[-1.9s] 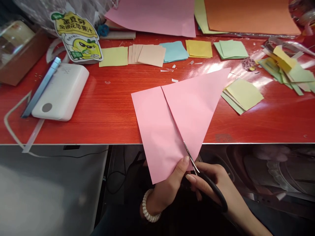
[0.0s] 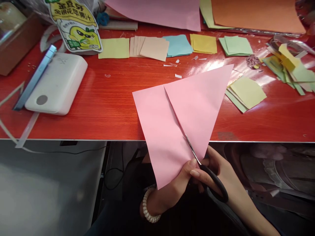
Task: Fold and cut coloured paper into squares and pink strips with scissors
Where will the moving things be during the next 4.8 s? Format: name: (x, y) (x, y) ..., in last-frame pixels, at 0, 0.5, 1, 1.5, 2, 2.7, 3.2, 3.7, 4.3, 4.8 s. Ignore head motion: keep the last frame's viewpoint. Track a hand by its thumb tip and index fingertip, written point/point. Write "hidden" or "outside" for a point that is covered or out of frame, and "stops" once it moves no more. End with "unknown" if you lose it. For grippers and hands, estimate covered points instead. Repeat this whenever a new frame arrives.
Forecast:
black-handled scissors: (201, 165) (201, 165) (201, 165) (200, 164) (201, 164) (200, 164) (200, 172) (211, 114) (189, 112) (191, 112)
pink paper folded into a triangle: (197, 106) (197, 107) (197, 108) (198, 108) (197, 107) (196, 106) (192, 106) (184, 113) (186, 114) (184, 112)
pink paper strip: (160, 136) (160, 137) (160, 137) (160, 137) (161, 138) (161, 138) (152, 136) (142, 127) (141, 121) (116, 118)
left hand: (196, 157)/(206, 187) (195, 157)/(212, 182) (197, 159)/(211, 182) (198, 162)/(204, 187) (198, 166)/(205, 192) (198, 166)/(205, 192) (182, 157)/(197, 185) (158, 151)/(162, 164) (146, 145)/(151, 154) (126, 139)/(128, 146)
right hand: (185, 172)/(189, 153) (186, 176)/(191, 151) (186, 174)/(192, 151) (185, 172)/(192, 153) (185, 172)/(194, 157) (186, 170)/(197, 161) (207, 197)/(185, 167) (189, 115)/(189, 94) (187, 122)/(180, 98) (182, 122)/(183, 96)

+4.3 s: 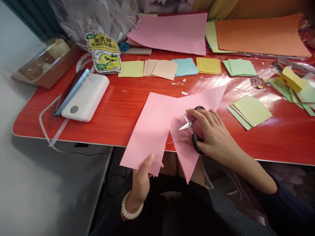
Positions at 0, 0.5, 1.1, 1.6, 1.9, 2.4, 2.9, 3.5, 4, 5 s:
black-handled scissors: (194, 126) (195, 126) (248, 116) (300, 159) outside (239, 134) (237, 157) (234, 172) (231, 170) (223, 167)
pink paper folded into a triangle: (191, 128) (189, 126) (191, 125) (203, 139) (186, 179) (179, 168) (175, 149) (188, 164) (185, 161) (182, 160)
pink paper strip: (150, 131) (131, 128) (142, 119) stops
left hand: (152, 154)/(157, 163) (136, 147)/(138, 152) (168, 192)/(173, 178) (187, 186)/(187, 186) unknown
right hand: (192, 135)/(186, 113) (187, 135)/(189, 112) (224, 121)/(227, 105) (278, 163)/(268, 131) (267, 154)/(255, 114) (203, 147)/(211, 134) (210, 166)/(205, 148) (213, 186)/(203, 175) (211, 184)/(205, 177) (202, 176)/(213, 180)

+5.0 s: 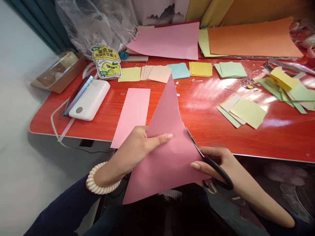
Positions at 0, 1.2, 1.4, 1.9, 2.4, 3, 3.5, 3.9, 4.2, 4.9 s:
pink paper folded into a triangle: (168, 152) (167, 153) (167, 154) (167, 155) (166, 157) (166, 157) (167, 158) (167, 158) (167, 158) (171, 166)
left hand: (173, 138)/(172, 140) (173, 139)/(167, 145) (173, 139)/(166, 146) (172, 140)/(169, 142) (172, 140)/(167, 144) (172, 139)/(168, 144) (173, 143)/(168, 145) (174, 140)/(169, 145) (172, 142)/(168, 145) (177, 147)/(172, 151)
right hand: (185, 166)/(197, 171) (187, 165)/(200, 172) (187, 163)/(203, 172) (187, 164)/(201, 171) (185, 165)/(196, 171) (185, 166)/(193, 173) (187, 169)/(187, 170) (187, 167)/(189, 172) (191, 169)/(182, 168) (187, 164)/(201, 175)

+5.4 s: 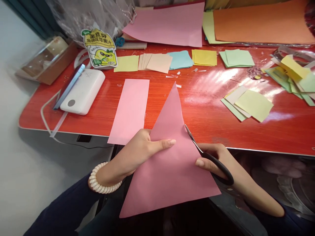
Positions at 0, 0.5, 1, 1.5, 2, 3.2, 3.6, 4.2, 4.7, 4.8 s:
pink paper folded into a triangle: (172, 164) (172, 165) (171, 166) (171, 167) (176, 175) (175, 180) (174, 181) (171, 180) stops
left hand: (179, 143)/(174, 147) (178, 144)/(173, 148) (178, 144)/(174, 149) (177, 145)/(176, 150) (182, 149)/(178, 152) (178, 152)/(179, 154) (178, 153)/(180, 155) stops
right hand: (187, 162)/(197, 170) (189, 164)/(190, 166) (189, 164)/(189, 166) (192, 166)/(183, 162) (196, 165)/(191, 168) (192, 165)/(183, 166) (189, 163)/(190, 168) (190, 163)/(186, 167) stops

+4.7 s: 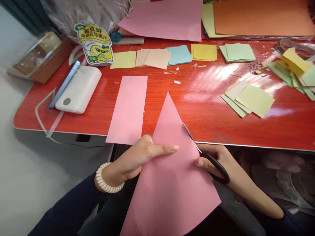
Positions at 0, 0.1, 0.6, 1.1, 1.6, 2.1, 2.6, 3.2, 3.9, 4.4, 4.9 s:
pink paper folded into a triangle: (170, 179) (170, 179) (169, 180) (168, 181) (175, 186) (178, 188) (168, 177) (166, 181) (176, 180) (172, 177) (173, 171)
left hand: (178, 151)/(182, 152) (178, 151)/(181, 153) (178, 151)/(179, 154) (179, 151)/(180, 154) (183, 157)/(183, 156) (185, 157)/(189, 151) (178, 138)/(177, 143) (181, 135)/(174, 153) (180, 125)/(175, 139) (177, 126)/(172, 140) (181, 132)/(165, 148)
right hand: (189, 161)/(185, 164) (189, 161)/(185, 165) (190, 161)/(187, 168) (189, 162)/(189, 169) (191, 161)/(188, 165) (189, 163)/(196, 167) (192, 171)/(194, 171) (193, 165)/(191, 167) (192, 161)/(186, 163) (196, 170)/(181, 165) (193, 166)/(191, 168)

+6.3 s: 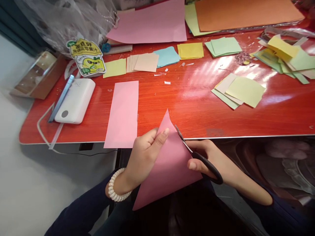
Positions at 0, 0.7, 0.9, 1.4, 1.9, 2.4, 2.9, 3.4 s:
right hand: (183, 168)/(182, 165) (183, 162)/(183, 164) (182, 162)/(180, 161) (183, 167)/(179, 163) (182, 168)/(179, 164) (178, 166)/(179, 165) (178, 162)/(176, 160) (182, 167)/(177, 165)

